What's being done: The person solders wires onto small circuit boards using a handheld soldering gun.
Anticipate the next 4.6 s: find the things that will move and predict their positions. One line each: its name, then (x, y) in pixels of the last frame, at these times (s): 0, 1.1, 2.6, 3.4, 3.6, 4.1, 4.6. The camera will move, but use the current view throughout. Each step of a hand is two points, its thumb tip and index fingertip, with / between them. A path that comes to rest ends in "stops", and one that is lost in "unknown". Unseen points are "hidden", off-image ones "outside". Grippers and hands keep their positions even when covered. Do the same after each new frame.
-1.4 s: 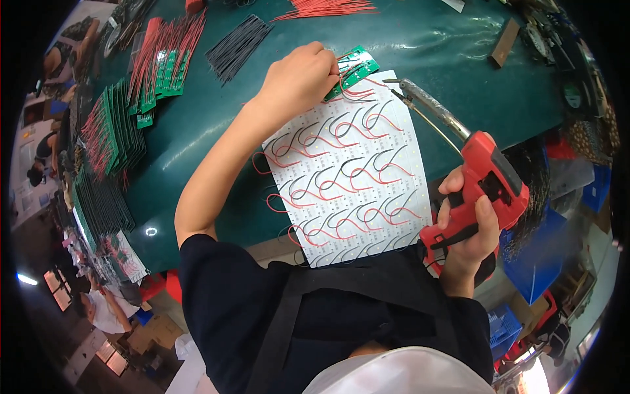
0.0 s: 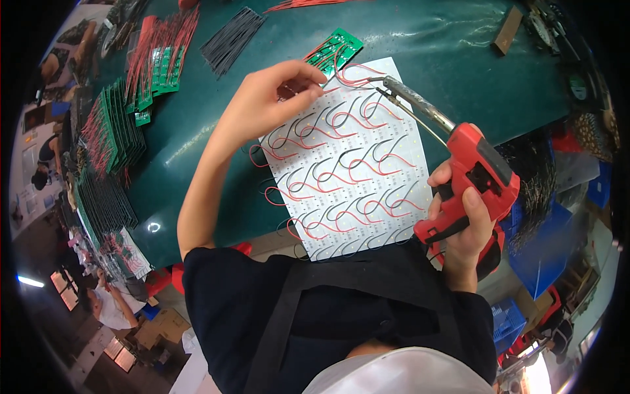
red soldering gun: (474, 172) (433, 163) (457, 153) (460, 153) (463, 159) (428, 168) (419, 164)
left hand: (310, 90)/(319, 75) (333, 103)/(328, 100) (322, 60)/(312, 57) (306, 93)/(318, 89) (313, 94)/(324, 85) (328, 97)/(324, 94) (330, 94)/(326, 92)
right hand: (474, 187)/(459, 135) (419, 174)/(425, 130) (463, 163)/(442, 136) (466, 165)/(441, 138) (464, 173)/(445, 136) (409, 183)/(426, 132) (398, 178)/(416, 130)

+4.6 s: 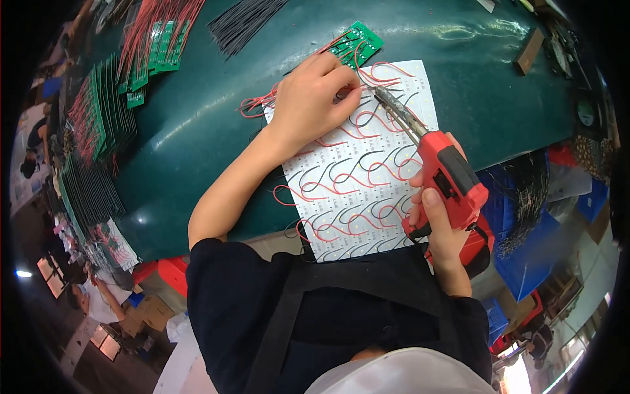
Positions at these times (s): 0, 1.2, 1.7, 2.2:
red soldering gun: (445, 175) (472, 164) (475, 164) (476, 181)
green circuit board with wires: (354, 47) (331, 50) (299, 73) (305, 64)
left hand: (354, 89)/(350, 86) (306, 88)/(309, 54) (266, 97)/(270, 78) (285, 85)/(276, 82)
right hand: (426, 188)/(442, 139) (480, 176)/(455, 143) (478, 175)/(456, 139) (476, 210)/(452, 159)

